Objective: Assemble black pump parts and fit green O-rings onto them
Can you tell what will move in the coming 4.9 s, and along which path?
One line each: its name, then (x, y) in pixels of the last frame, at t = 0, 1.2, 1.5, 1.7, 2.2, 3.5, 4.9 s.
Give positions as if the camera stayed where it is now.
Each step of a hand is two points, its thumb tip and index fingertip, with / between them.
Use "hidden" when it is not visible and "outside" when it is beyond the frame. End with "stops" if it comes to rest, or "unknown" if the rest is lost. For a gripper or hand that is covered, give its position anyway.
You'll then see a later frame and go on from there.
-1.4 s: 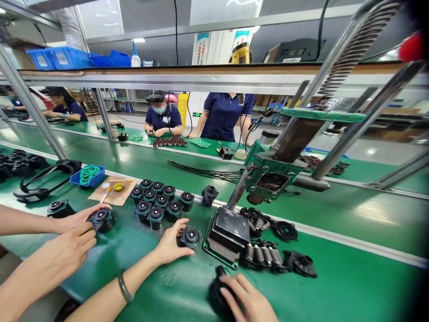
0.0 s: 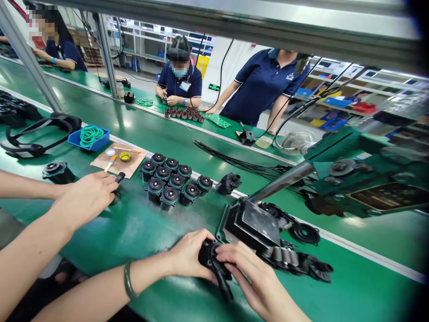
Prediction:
black cylindrical pump body with green O-ring: (206, 254) (245, 285) (245, 285) (244, 284) (247, 288) (220, 270) (211, 267)
black pump cover with spout: (221, 265) (254, 245) (256, 247) (256, 245) (250, 249) (297, 292) (243, 293)
left hand: (219, 286)/(215, 245) (244, 261)/(230, 241) (243, 257)/(236, 242) (238, 251)/(239, 250) (237, 254)/(242, 262) (221, 298)/(225, 243) (216, 288)/(215, 247)
right hand: (229, 266)/(217, 262) (276, 276)/(255, 241) (276, 274)/(256, 242) (275, 270)/(252, 240) (270, 263)/(245, 242) (305, 284)/(290, 266) (245, 284)/(229, 265)

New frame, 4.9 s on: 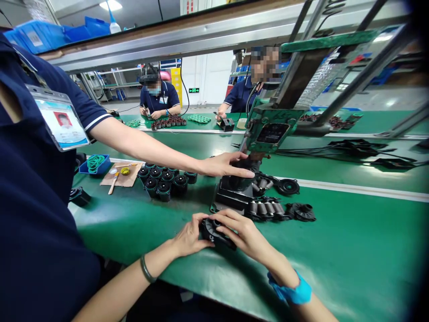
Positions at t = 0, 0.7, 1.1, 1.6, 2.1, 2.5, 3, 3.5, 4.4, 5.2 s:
black cylindrical pump body with green O-ring: (206, 233) (222, 247) (232, 257) (233, 275) (213, 253) (209, 250) (216, 249) (217, 249) (218, 245) (223, 251)
black pump cover with spout: (219, 233) (224, 226) (228, 221) (241, 258) (227, 263) (222, 261) (238, 250) (249, 244) (246, 240) (255, 240)
left hand: (214, 247)/(206, 216) (223, 257)/(211, 219) (225, 252)/(223, 231) (233, 290)/(223, 237) (226, 280)/(220, 239) (222, 270)/(216, 240) (223, 274)/(219, 236) (221, 271)/(221, 236) (222, 266)/(218, 233) (223, 265)/(226, 239)
right hand: (219, 226)/(208, 218) (222, 215)/(214, 208) (227, 208)/(226, 221) (235, 238)/(226, 230) (235, 256)/(224, 248) (224, 251)/(216, 247) (240, 242)/(230, 232) (255, 239)/(245, 226) (251, 236)/(243, 225) (261, 235)/(253, 225)

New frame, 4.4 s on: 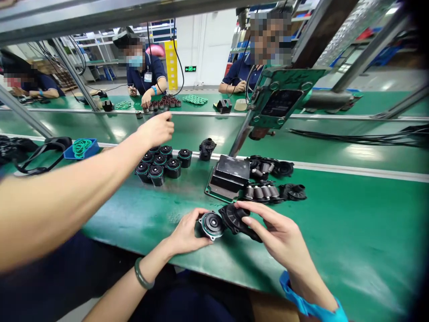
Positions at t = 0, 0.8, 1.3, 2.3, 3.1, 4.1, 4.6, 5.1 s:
black cylindrical pump body with green O-ring: (210, 225) (214, 231) (216, 233) (214, 236) (204, 233) (216, 224) (219, 229) (205, 226)
black pump cover with spout: (238, 220) (247, 220) (268, 226) (247, 225) (216, 230) (211, 193) (215, 198) (217, 225)
left hand: (214, 245)/(211, 215) (214, 244)/(218, 219) (211, 244)/(218, 219) (210, 246)/(217, 222) (213, 245)/(217, 219) (207, 210)/(207, 206) (213, 220)/(209, 210) (212, 242)/(208, 206)
right hand: (244, 216)/(235, 206) (253, 215)/(245, 205) (272, 214)/(266, 206) (255, 222)/(252, 212) (221, 232)/(212, 222) (220, 197)/(207, 194) (227, 198)/(210, 195) (220, 216)/(213, 209)

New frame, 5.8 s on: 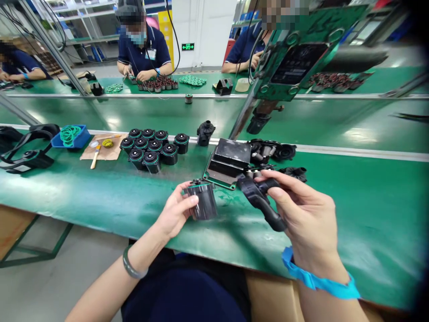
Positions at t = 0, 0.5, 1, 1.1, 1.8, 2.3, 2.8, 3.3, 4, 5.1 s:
black cylindrical pump body with green O-ring: (202, 202) (200, 188) (183, 180) (182, 182) (208, 211) (200, 210) (199, 211) (197, 213) (206, 204) (222, 213)
black pump cover with spout: (259, 198) (263, 199) (215, 244) (214, 246) (243, 212) (210, 210) (204, 207) (206, 210) (200, 177) (219, 184)
left hand: (201, 200)/(194, 186) (192, 179)/(199, 178) (190, 170)/(185, 168) (190, 171)/(185, 169) (219, 225)/(203, 194) (215, 223)/(200, 197) (215, 223)/(201, 198) (209, 222)/(204, 198) (203, 193)/(197, 186) (215, 203)/(216, 186)
right hand: (263, 186)/(263, 172) (266, 186)/(262, 173) (215, 222)/(200, 184) (212, 226)/(196, 187) (250, 205)/(246, 196) (216, 206)/(212, 199) (209, 206)/(201, 198) (211, 207)/(203, 202) (215, 189)/(202, 173) (243, 186)/(219, 178)

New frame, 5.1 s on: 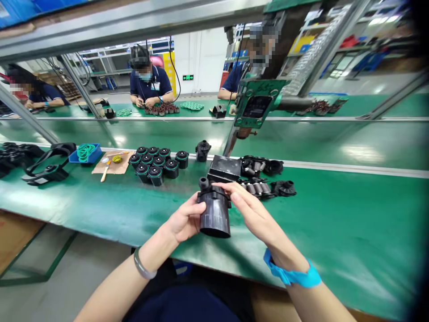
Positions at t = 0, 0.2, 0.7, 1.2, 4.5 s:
black cylindrical pump body with green O-ring: (214, 216) (213, 213) (210, 231) (206, 236) (199, 235)
black pump cover with spout: (211, 191) (212, 188) (210, 209) (211, 206) hidden
left hand: (208, 206)/(210, 194) (210, 207)/(207, 191) (211, 235)/(204, 198) (205, 250)/(202, 196) (212, 271)/(205, 208)
right hand: (229, 192)/(212, 186) (235, 192)/(224, 177) (215, 192)/(207, 185) (214, 186)/(208, 185) unknown

